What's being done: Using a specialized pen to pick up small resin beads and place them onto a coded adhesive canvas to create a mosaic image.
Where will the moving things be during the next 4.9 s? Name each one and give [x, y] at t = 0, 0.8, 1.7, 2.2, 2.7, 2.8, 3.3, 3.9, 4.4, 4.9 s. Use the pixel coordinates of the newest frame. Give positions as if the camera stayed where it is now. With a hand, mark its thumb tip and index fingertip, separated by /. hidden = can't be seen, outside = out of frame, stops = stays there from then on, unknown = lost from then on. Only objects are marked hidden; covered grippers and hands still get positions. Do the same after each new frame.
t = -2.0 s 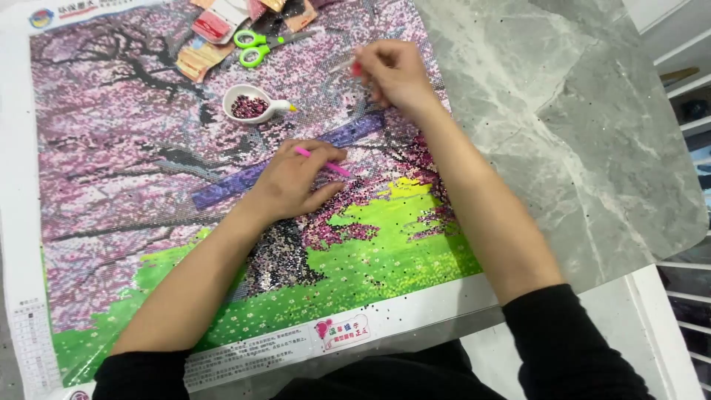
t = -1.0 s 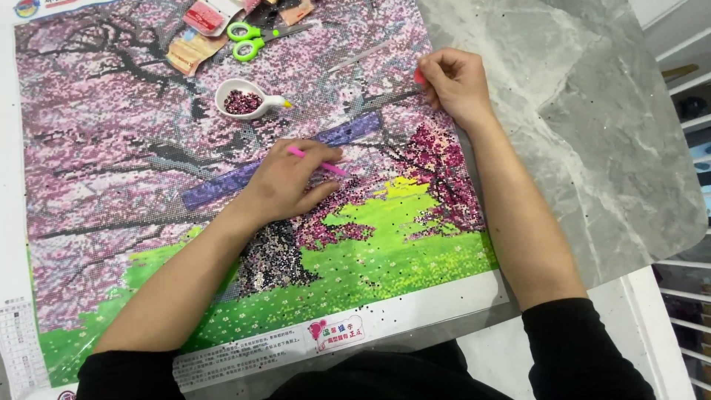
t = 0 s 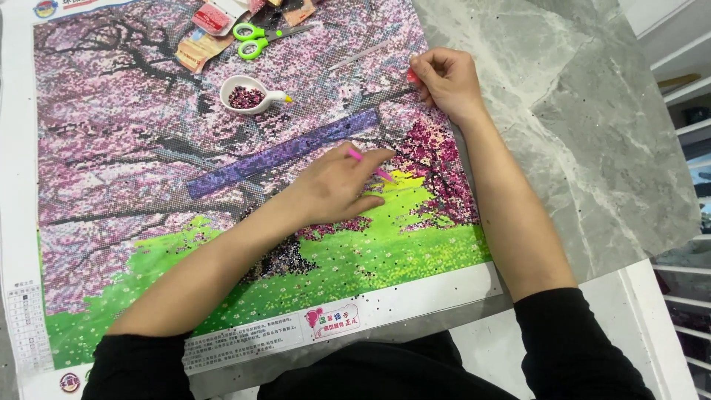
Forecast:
pink diamond painting pen: [372, 167] [387, 151] [366, 138] [365, 142] [359, 150] [359, 152] [366, 165] [364, 173] [367, 179] [358, 169]
left hand: [383, 206]/[391, 159] [405, 195]/[402, 149] [384, 176]/[380, 131] [382, 183]/[375, 141] [376, 195]/[368, 154] [376, 196]/[365, 158] [378, 213]/[372, 172] [372, 220]/[365, 183] [375, 229]/[368, 193] [366, 220]/[357, 181]

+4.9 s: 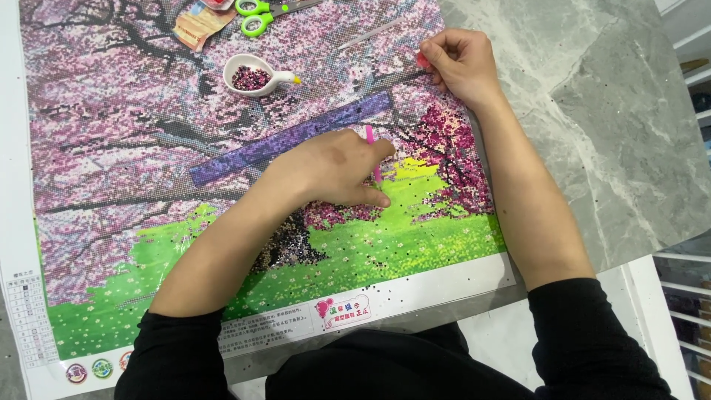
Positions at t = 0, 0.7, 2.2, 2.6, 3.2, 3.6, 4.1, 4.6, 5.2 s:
pink diamond painting pen: [374, 156] [374, 164] [375, 167] [374, 169] [373, 170] [346, 115] [303, 88] [248, 188] [258, 189]
small red wax square: [422, 59] [422, 60] [429, 52] [467, 26] [449, 42] [429, 57] [427, 19] [416, 162] [411, 186]
left hand: [383, 209]/[373, 168] [382, 215]/[374, 174] [384, 218]/[380, 179] [384, 218]/[379, 180] [385, 220]/[381, 183] [374, 170]/[374, 121] [360, 115]/[375, 98] [353, 190]/[358, 180] [353, 179]/[361, 187]
right hand: [420, 44]/[421, 59] [419, 45]/[419, 58] [428, 35]/[426, 51] [477, 5]/[468, 30] [454, 32]/[456, 33] [424, 58]/[436, 49] [418, 33]/outside [409, 186]/[433, 147] [398, 192]/[421, 165]

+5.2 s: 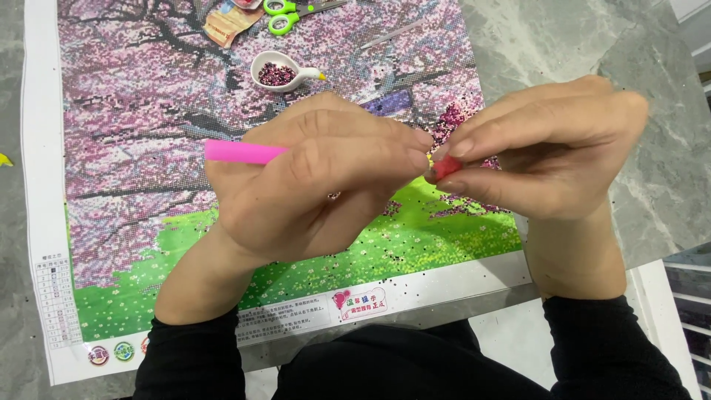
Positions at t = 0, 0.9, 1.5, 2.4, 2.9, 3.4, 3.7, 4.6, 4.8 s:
pink diamond painting pen: [317, 157] [314, 156] [318, 160] [328, 147] [343, 125] [342, 127] [343, 130] [319, 137] [316, 137]
left hand: [401, 152]/[414, 156] [396, 155]/[408, 150] [392, 153]/[417, 154] [425, 153]/[413, 140] [412, 142]/[397, 115] [412, 146]/[397, 116] [413, 147]/[399, 122] [412, 143]/[393, 130] [407, 140]/[393, 125]
right hand: [431, 175]/[456, 147] [428, 167]/[451, 149] [434, 169]/[453, 152] [426, 168]/[448, 150] [434, 174]/[453, 154] [445, 165]/[466, 148] [452, 159]/[465, 139] [428, 160]/[439, 130] [421, 169]/[435, 127]

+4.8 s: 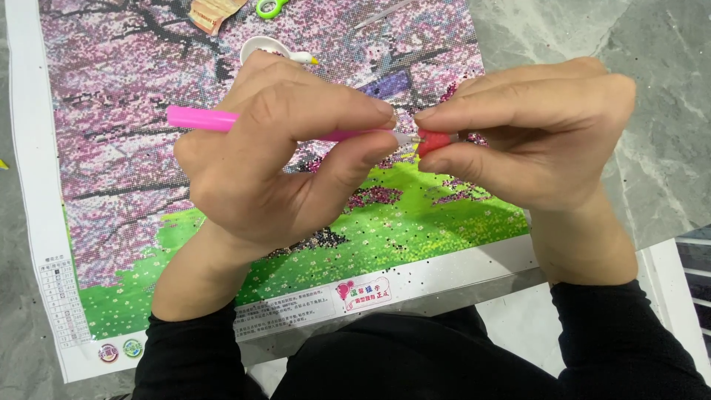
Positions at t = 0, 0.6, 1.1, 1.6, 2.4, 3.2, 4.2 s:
pink diamond painting pen: [293, 128] [282, 131] [289, 138] [279, 143] [337, 112] [339, 112] [332, 96]
small red wax square: [434, 141] [429, 141] [426, 141] [428, 125] [464, 108] [454, 111] [444, 106]
left hand: [395, 127]/[378, 111] [388, 120]/[371, 109] [395, 126]/[386, 117] [399, 129]/[353, 154] [373, 123]/[379, 103] [379, 119]/[385, 104] [369, 104]/[373, 83]
right hand: [415, 156]/[429, 111] [407, 158]/[423, 116] [404, 156]/[422, 112] [406, 133]/[432, 100] [449, 102]/[480, 92] [441, 98]/[469, 95] [422, 96]/[455, 83]

